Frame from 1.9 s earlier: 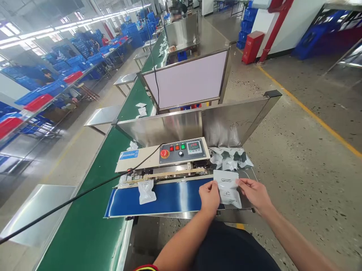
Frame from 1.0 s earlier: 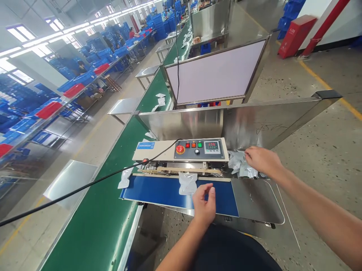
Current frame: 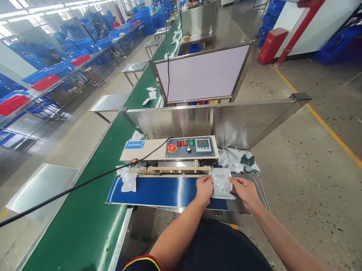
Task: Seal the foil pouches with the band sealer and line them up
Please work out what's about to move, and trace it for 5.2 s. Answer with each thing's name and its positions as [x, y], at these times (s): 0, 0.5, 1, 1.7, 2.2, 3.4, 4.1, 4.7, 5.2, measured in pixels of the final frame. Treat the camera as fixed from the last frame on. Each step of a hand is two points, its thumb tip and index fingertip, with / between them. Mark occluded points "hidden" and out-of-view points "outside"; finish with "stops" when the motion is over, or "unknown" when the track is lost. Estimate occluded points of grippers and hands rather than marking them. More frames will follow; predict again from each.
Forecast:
white foil pouch: [222, 183] [190, 182] [163, 183] [163, 183] [163, 183] hidden hidden hidden hidden
white foil pouch: hidden [242, 160] [247, 184] [219, 182] [188, 181] [129, 181] hidden hidden hidden
white foil pouch: hidden hidden hidden hidden [248, 158] [219, 182] [189, 167] stops
bunch of white foil pouches: hidden hidden hidden hidden hidden hidden outside outside [98, 248]
bunch of white foil pouches: hidden hidden hidden hidden hidden hidden [96, 230] [109, 208] [104, 204]
left hand: [215, 172]/[215, 181] [189, 185]/[190, 182] [237, 180]/[240, 180] [212, 174]/[214, 181] [199, 185]/[198, 181] [211, 172]/[212, 182] [134, 222]/[139, 221] [103, 269]/[100, 265] [116, 252]/[115, 241]
right hand: [227, 177]/[227, 183] [245, 155]/[242, 157] [248, 169]/[246, 168] [222, 176]/[225, 182] [253, 156]/[252, 158] [223, 178]/[225, 183] [172, 215]/[177, 213] [125, 202]/[125, 195] [125, 196]/[120, 192]

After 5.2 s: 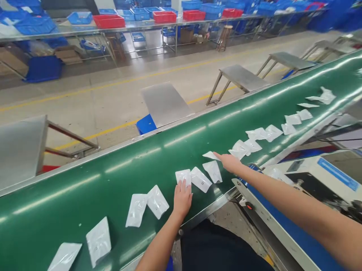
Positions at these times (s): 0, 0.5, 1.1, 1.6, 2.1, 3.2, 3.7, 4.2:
bunch of white foil pouches: [183, 178] [185, 179] [147, 194] [154, 190] [145, 193] [152, 193] [167, 188] outside
bunch of white foil pouches: [212, 156] [212, 161] [210, 159] [216, 164] [190, 172] [191, 178] [223, 215] hidden
left hand: [188, 195]/[190, 186] [183, 188]/[186, 176] [148, 205]/[150, 195] [160, 208]/[159, 190] [146, 209]/[147, 193] [153, 211]/[155, 200] [159, 203]/[166, 196] outside/[306, 269]
right hand: [221, 165]/[214, 156] [220, 168]/[212, 161] [216, 160]/[212, 154] [224, 182]/[216, 161] [195, 177]/[190, 168] [195, 183]/[190, 177] [226, 217]/[216, 206] unknown

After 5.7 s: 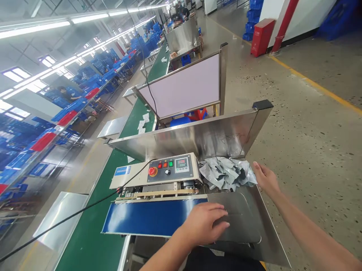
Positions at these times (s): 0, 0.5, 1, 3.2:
white foil pouch: hidden outside outside [125, 198]
left hand: [229, 227]/[230, 216] [171, 256]/[174, 257] outside outside

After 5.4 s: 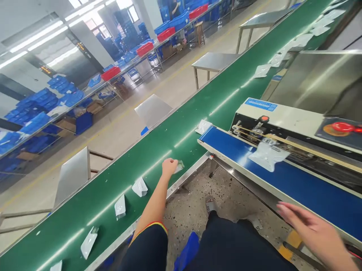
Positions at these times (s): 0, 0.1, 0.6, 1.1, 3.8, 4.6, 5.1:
white foil pouch: [179, 166] [200, 171] [359, 218] outside hidden hidden hidden
white foil pouch: hidden hidden hidden hidden [187, 165] [337, 214] [264, 177]
left hand: [176, 163]/[177, 166] [191, 167]/[190, 169] outside/[349, 208] outside [185, 163]/[184, 167] outside [347, 182]/[323, 172]

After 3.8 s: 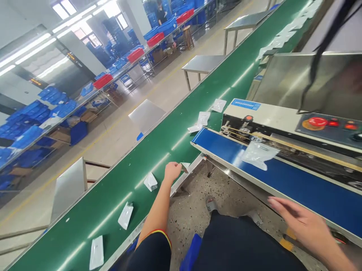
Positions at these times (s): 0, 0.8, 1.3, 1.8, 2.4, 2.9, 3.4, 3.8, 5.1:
white foil pouch: [185, 167] [329, 204] [259, 173] [202, 133] [202, 133] [202, 133] [202, 133] [202, 133] hidden
white foil pouch: hidden hidden outside hidden outside [269, 143] [269, 143] [269, 143] hidden
white foil pouch: hidden [289, 166] [289, 166] [289, 166] [289, 166] [289, 166] [192, 154] outside [218, 121]
left hand: [180, 166]/[180, 171] outside/[359, 203] [326, 174]/[307, 166] outside outside [229, 153]/[225, 149] [184, 155]/[184, 158] [306, 173]/[295, 183] [348, 173]/[333, 175]

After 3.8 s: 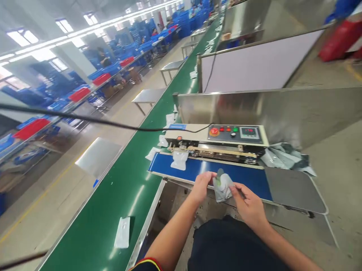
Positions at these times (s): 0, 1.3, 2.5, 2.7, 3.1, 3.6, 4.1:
white foil pouch: [222, 187] [162, 150] [162, 150] [162, 150] hidden hidden hidden
white foil pouch: hidden [265, 156] [256, 177] [248, 175] [226, 169] stops
white foil pouch: [123, 233] [123, 233] [123, 233] [123, 233] [145, 185] [151, 181] [153, 185]
left hand: [216, 175]/[218, 183] [239, 163]/[237, 166] [248, 164]/[251, 172] [240, 162]/[244, 171] [151, 188]/[141, 189] [152, 180]/[149, 179] [152, 185]/[154, 181]
right hand: [229, 186]/[225, 187] [269, 157]/[275, 156] [268, 168]/[269, 171] [256, 165]/[258, 168] unknown

